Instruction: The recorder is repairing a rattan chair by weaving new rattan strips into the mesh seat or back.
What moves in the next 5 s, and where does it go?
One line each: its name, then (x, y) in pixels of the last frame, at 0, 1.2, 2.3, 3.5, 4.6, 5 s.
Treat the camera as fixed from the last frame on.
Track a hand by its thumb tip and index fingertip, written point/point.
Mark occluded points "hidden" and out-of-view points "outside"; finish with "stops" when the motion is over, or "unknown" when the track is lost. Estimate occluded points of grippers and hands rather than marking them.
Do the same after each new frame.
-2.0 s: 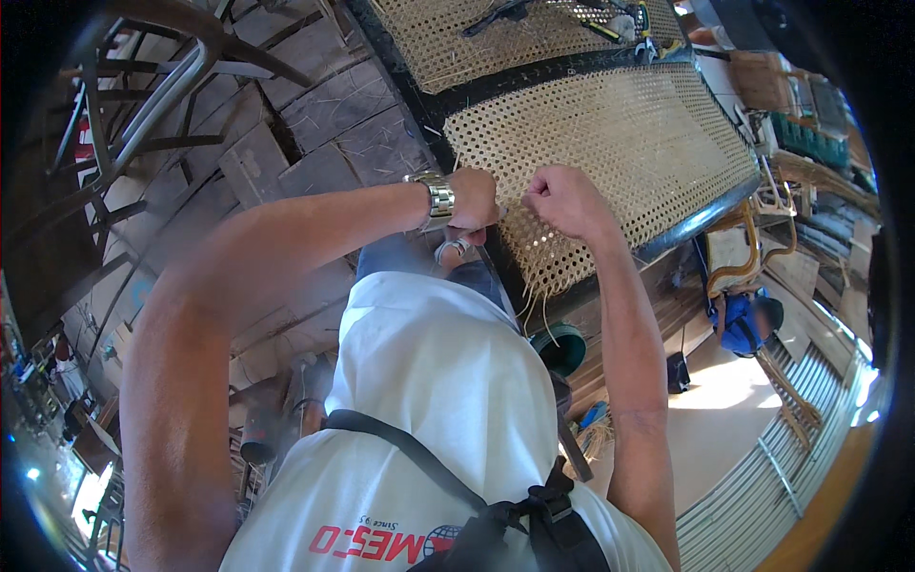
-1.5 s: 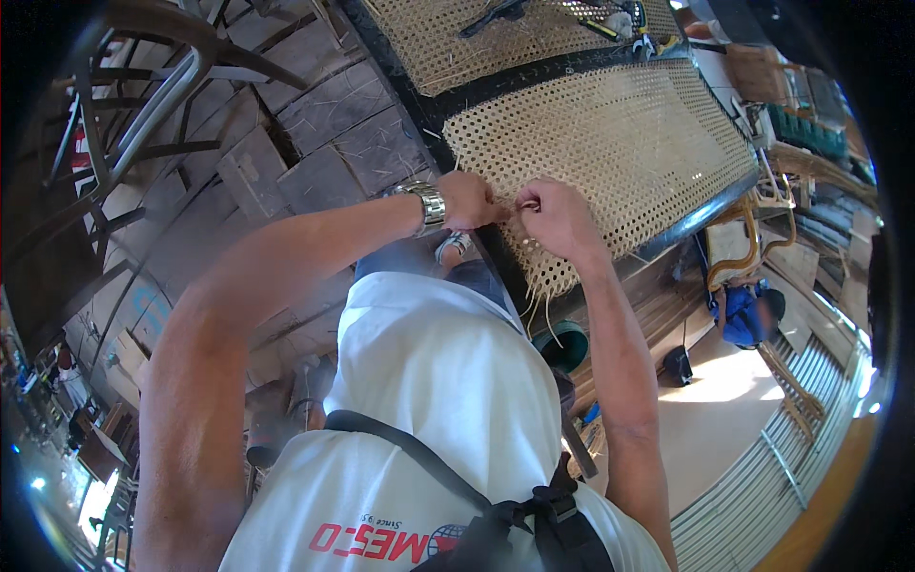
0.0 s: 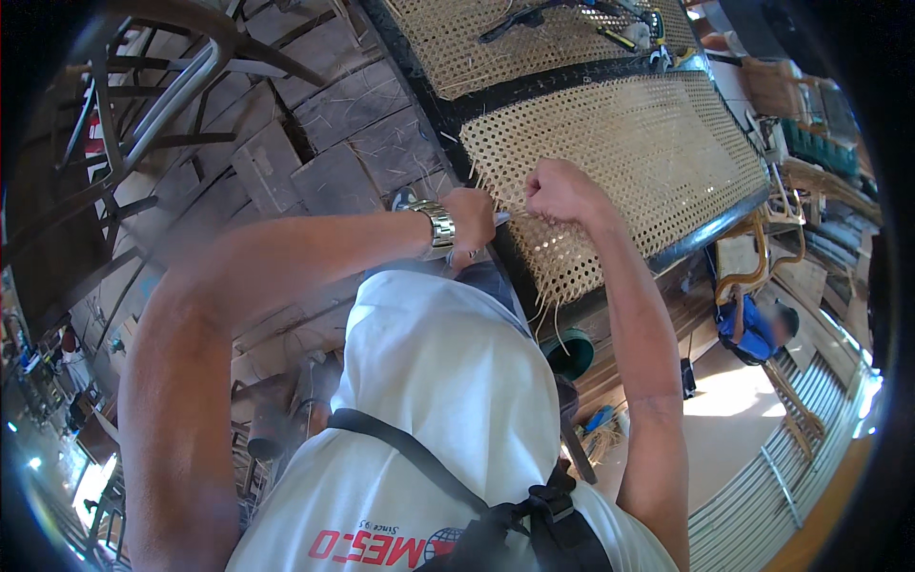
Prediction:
small metal knife: (499, 219) (449, 183) hidden (541, 191) (568, 167) (518, 174)
left hand: (485, 225)/(473, 222) (474, 192)/(469, 196) (437, 165)/(431, 166) (481, 190)/(470, 186) (447, 212)/(452, 193) (485, 211)/(489, 198)
right hand: (536, 201)/(537, 199) (533, 201)/(533, 192) (503, 222)/(507, 212) (528, 186)/(516, 182) (566, 143)/(553, 146) (508, 183)/(515, 178)

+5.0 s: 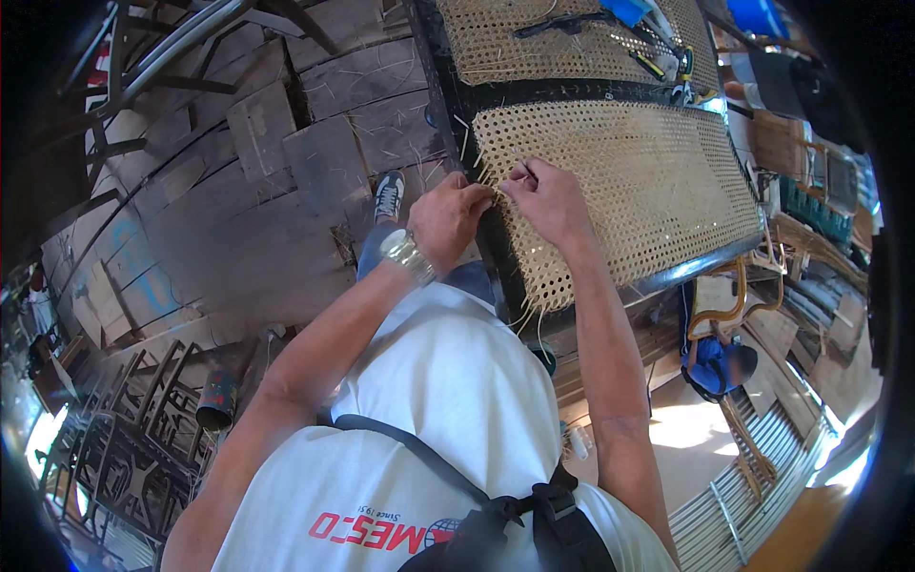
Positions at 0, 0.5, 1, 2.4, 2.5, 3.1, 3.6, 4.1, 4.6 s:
small metal knife: (523, 173) (507, 194) (510, 199) hidden hidden hidden (515, 208) (516, 200) hidden
left hand: (482, 204)/(488, 193) (491, 199)/(488, 198) (494, 213)/(490, 197) (465, 211)/(459, 203) (483, 217)/(477, 203) (489, 211)/(491, 198) (490, 195)/(513, 158) (487, 195)/(516, 159) (490, 195)/(528, 163)
right hand: (511, 180)/(519, 177) (508, 211)/(513, 202) (518, 208)/(516, 200) (506, 200)/(516, 193) (521, 191)/(531, 182) (537, 170)/(538, 167) (525, 216)/(532, 203) (522, 206)/(525, 198) (525, 214)/(530, 198)

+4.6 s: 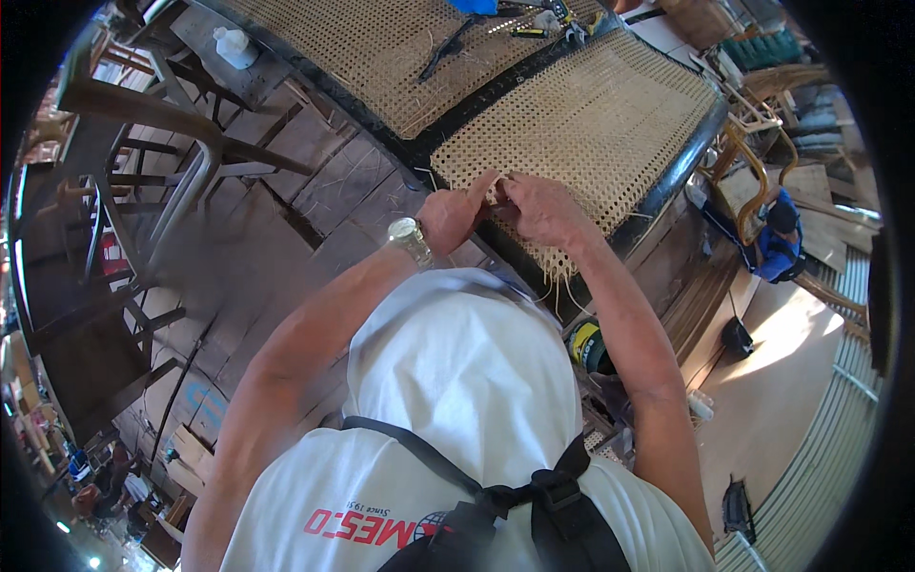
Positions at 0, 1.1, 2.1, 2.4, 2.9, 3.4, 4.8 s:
left hand: (479, 214)/(490, 170) (483, 218)/(495, 177) (485, 218)/(500, 185) (484, 207)/(497, 176) (487, 217)/(491, 213) (490, 222)/(488, 216) (469, 244)/(495, 218)
right hand: (514, 212)/(510, 197) (570, 228)/(578, 217) (573, 224)/(583, 213) (574, 224)/(586, 214) stops

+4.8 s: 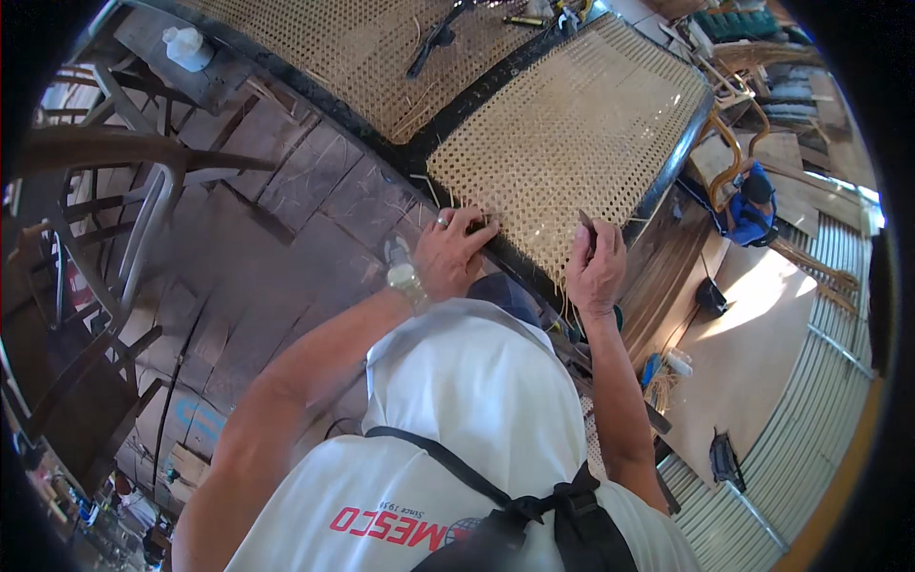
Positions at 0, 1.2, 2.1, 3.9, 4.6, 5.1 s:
small metal knife: (588, 229) (618, 252) (523, 223) (652, 203) (652, 197) (572, 284)
yellow and green pruning shears: (574, 17) (574, 17) (574, 17) (667, 254) (660, 253) (596, 93)
left hand: (471, 250)/(497, 224) (623, 289)/(623, 251) (544, 234)/(546, 223) (629, 221)/(626, 210) (638, 218)/(629, 208) (591, 285)/(583, 283)
right hand: (581, 229)/(591, 220) (622, 255)/(615, 252) (638, 94)/(644, 72) (664, 274)/(645, 248) (662, 277)/(648, 254) (604, 117)/(587, 77)

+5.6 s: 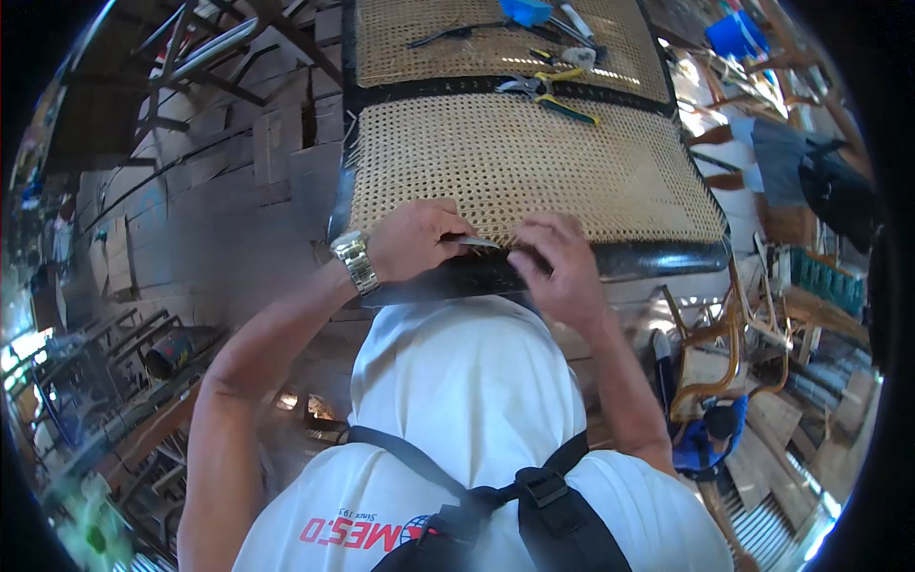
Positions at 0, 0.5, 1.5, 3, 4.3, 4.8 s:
small metal knife: (469, 240) (484, 250) (485, 252) (485, 207) hidden (545, 256)
left hand: (461, 248)/(469, 238) (469, 250)/(474, 240) (459, 245)/(473, 234) (471, 243)/(464, 227) (498, 333)/(486, 324) (564, 256)/(547, 247)
right hand: (519, 254)/(527, 228) (493, 254)/(508, 237) (560, 207)/(588, 199) (564, 205)/(584, 202) (667, 251)/(682, 227) (698, 244)/(701, 231)

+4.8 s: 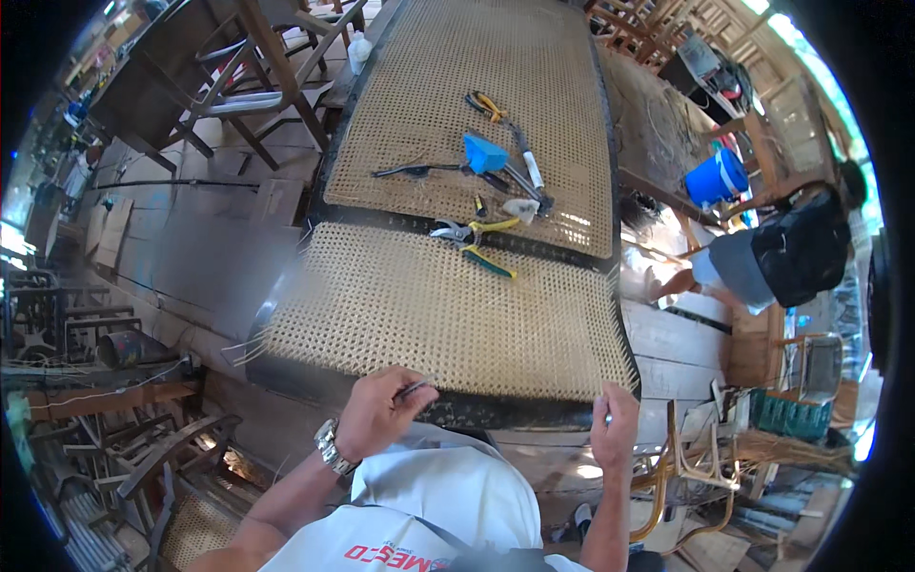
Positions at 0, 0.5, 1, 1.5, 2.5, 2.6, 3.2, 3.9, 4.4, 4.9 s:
small metal knife: (409, 389) hidden hidden hidden hidden hidden (450, 564) outside outside hidden
small coil of rattan strips: hidden hidden hidden hidden hidden hidden hidden (377, 497) (377, 533) (375, 551)
left hand: (426, 394)/(415, 382) outside (453, 521)/(448, 521) (460, 553)/(465, 554) outside outside (451, 563)/(455, 565) outside outside outside
right hand: (600, 400)/(607, 387) (525, 359)/(531, 331) (502, 345)/(501, 327) (496, 324)/(500, 303) (433, 485)/(430, 476) (434, 496)/(432, 487) (384, 516)/(385, 511) (364, 493)/(367, 493) (385, 535)/(390, 536) (389, 554)/(391, 551)

